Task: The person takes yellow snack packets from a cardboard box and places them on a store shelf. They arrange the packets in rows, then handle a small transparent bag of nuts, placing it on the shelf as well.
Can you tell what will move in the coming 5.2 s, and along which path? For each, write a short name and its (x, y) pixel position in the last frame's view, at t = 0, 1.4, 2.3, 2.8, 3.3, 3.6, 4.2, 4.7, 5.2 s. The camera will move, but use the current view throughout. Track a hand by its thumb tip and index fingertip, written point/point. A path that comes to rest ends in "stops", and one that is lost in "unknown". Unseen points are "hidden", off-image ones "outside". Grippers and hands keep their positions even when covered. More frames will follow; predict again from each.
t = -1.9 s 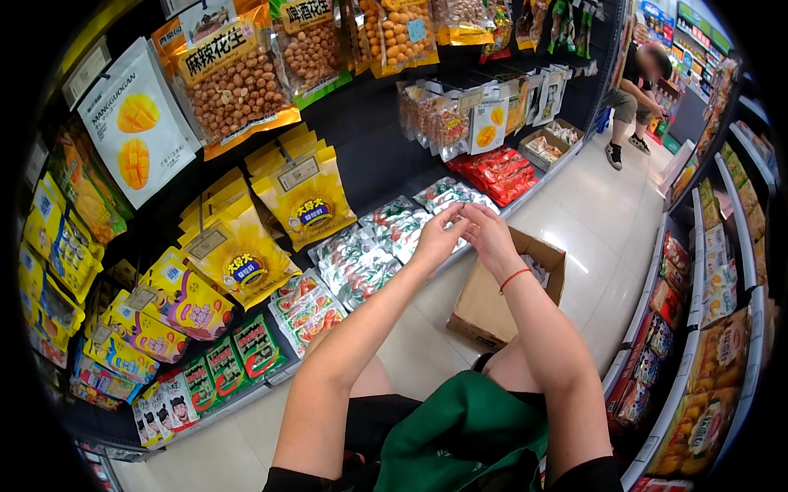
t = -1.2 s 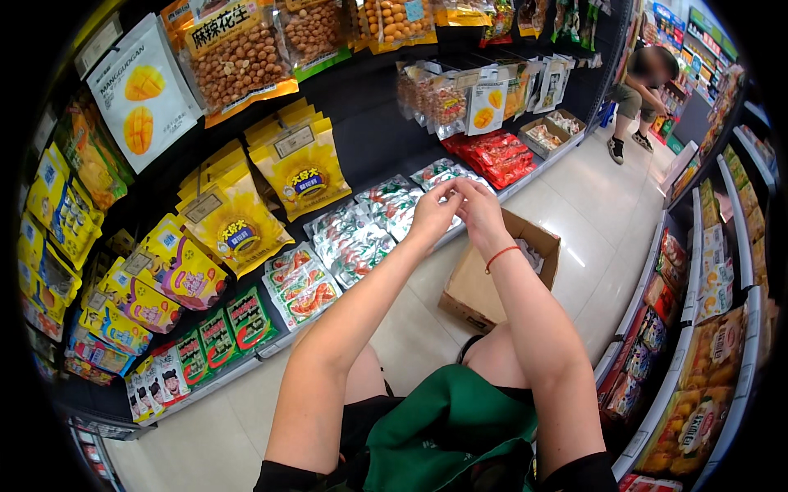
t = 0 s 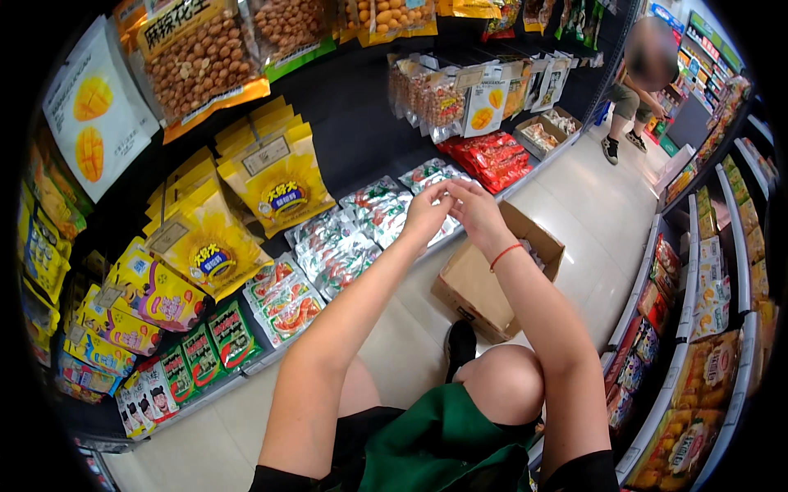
small transparent bag of nuts: (445, 106) (445, 106) (463, 109) (472, 109) (479, 144) (493, 149) stops
left hand: (451, 195)/(454, 183) (433, 134)/(421, 123) (452, 134)/(447, 123) (460, 135)/(458, 126) (461, 163)/(468, 164) (468, 163)/(477, 166) (461, 168)/(475, 170) (462, 161)/(481, 163) (452, 157)/(462, 157)
right hand: (453, 185)/(449, 182) (464, 136)/(462, 137) (477, 122)/(480, 121) (495, 130)/(495, 125) (513, 165)/(505, 160) (519, 181)/(514, 166) (514, 187)/(512, 165) (503, 187)/(499, 167) (510, 181)/(498, 176)

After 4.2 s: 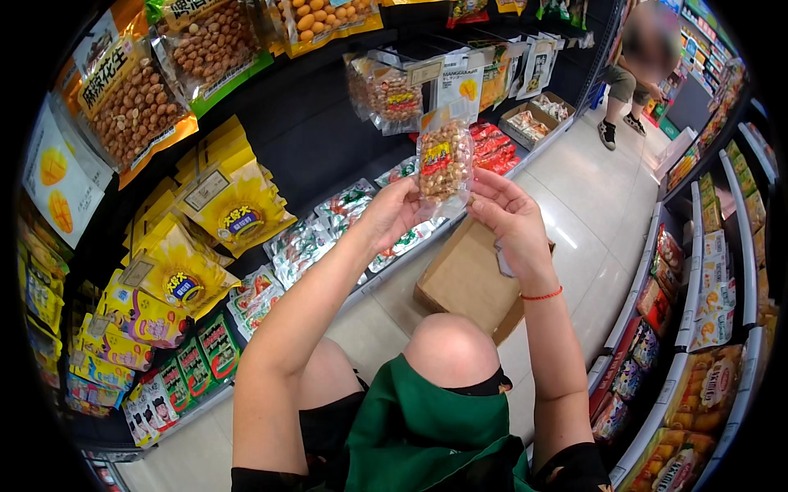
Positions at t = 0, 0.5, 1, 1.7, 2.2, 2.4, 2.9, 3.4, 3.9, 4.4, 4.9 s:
small transparent bag of nuts: (443, 159) (437, 153) (442, 158) (465, 184) (481, 231) (480, 247) (465, 262) (465, 265) (465, 258) (459, 262) (459, 262)
left hand: (420, 178)/(439, 178) (418, 172)/(441, 171) (406, 168)/(420, 165) (436, 196)/(439, 189) (456, 246)/(459, 230) (455, 259)/(460, 249) (450, 272)/(451, 265) (456, 277)/(450, 268) (463, 268)/(456, 262) (452, 212)/(443, 203) (395, 131)/(384, 121)
right hand: (476, 201)/(476, 173) (457, 205)/(455, 179) (471, 194)/(460, 187) (485, 210)/(482, 199) (494, 247)/(494, 244) (488, 266)/(490, 263) (471, 280)/(472, 276) (468, 281)/(469, 279) (465, 271)/(467, 271) (455, 210)/(453, 207) (432, 131)/(437, 126)

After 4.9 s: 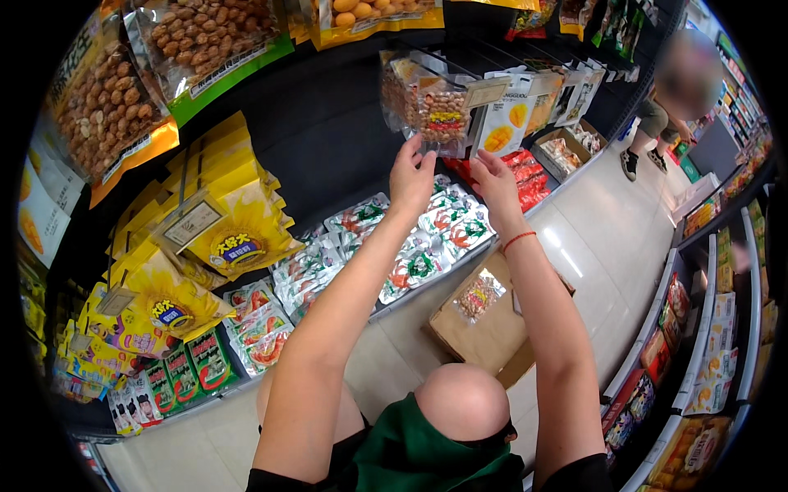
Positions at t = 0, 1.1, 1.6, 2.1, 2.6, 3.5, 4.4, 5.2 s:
small transparent bag of nuts: (442, 116) (470, 137) (496, 178) (505, 210) (495, 205) (474, 214) (500, 250) (506, 291)
left hand: (432, 154)/(419, 138) (452, 157)/(439, 138) (473, 201)/(463, 180) (471, 230)/(461, 202) (487, 238)/(454, 190) (426, 194)/(476, 189) (476, 238)/(490, 232) (489, 289)/(492, 283)
right hand: (474, 159)/(478, 152) (486, 151)/(482, 148) (509, 199)/(500, 191) (526, 229)/(511, 215) (511, 236)/(502, 214) (478, 264)/(494, 229) (483, 279)/(501, 244) (508, 306)/(513, 294)

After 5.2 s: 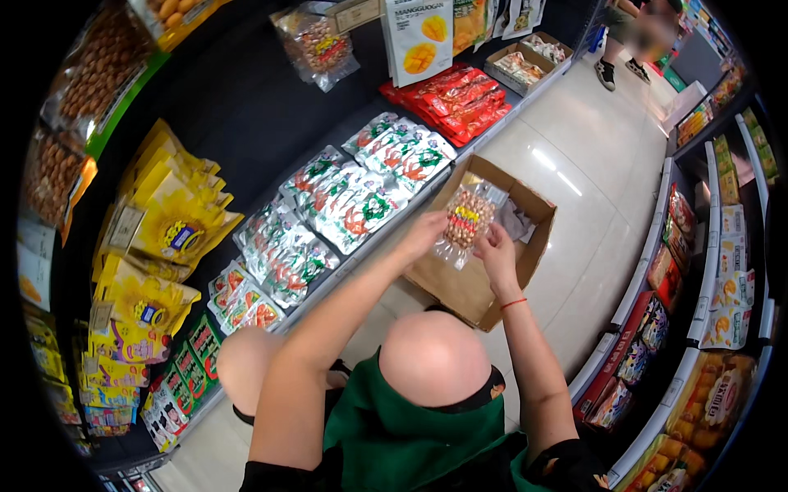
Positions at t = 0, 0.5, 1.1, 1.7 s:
small transparent bag of nuts: (468, 218) (458, 231) (458, 229) (445, 236)
left hand: (448, 218)/(454, 212) (449, 235)/(450, 231) (453, 233)/(446, 227) (447, 203)/(443, 191)
right hand: (478, 235)/(483, 221) (465, 249)/(470, 240) (464, 244)/(469, 237) (448, 201)/(448, 194)

